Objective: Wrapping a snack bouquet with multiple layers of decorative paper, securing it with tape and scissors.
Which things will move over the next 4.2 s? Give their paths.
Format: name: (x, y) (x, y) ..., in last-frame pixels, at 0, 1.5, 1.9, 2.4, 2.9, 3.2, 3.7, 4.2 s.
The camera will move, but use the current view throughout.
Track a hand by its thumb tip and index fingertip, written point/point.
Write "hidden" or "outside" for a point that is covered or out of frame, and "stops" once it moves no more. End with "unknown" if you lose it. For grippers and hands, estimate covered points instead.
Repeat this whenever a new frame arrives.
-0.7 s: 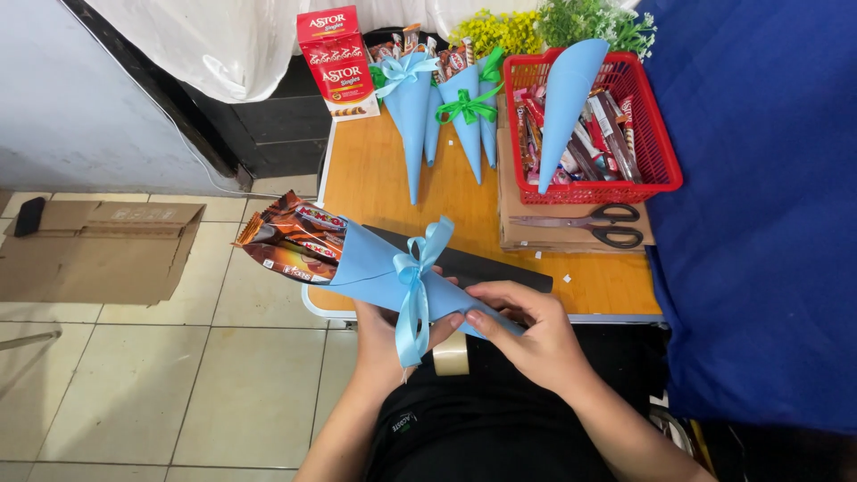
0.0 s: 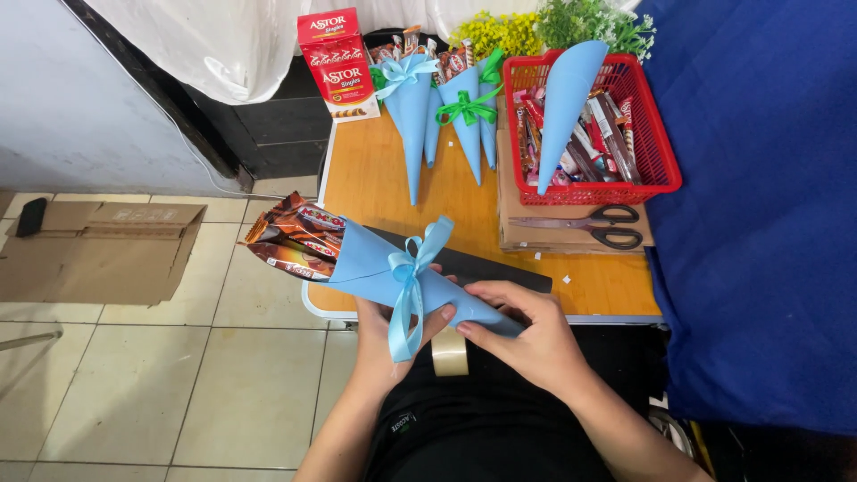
blue paper cone snack bouquet with light blue ribbon: (383, 272) (404, 251) (389, 256) (396, 258) (398, 246) (388, 232) (438, 250) (490, 284)
left hand: (457, 312)/(405, 268) (452, 300)/(405, 250) (456, 328)/(422, 274) (461, 327)/(436, 276) (453, 317)/(424, 264) (411, 289)/(412, 252) (410, 303)/(439, 298) (490, 364)/(493, 321)
right hand: (462, 328)/(465, 287) (482, 299)/(468, 281) (476, 307)/(459, 291) (474, 309)/(458, 295) (478, 301)/(457, 292) (488, 292)/(465, 296) (528, 246)/(489, 236) (519, 254)/(478, 220)

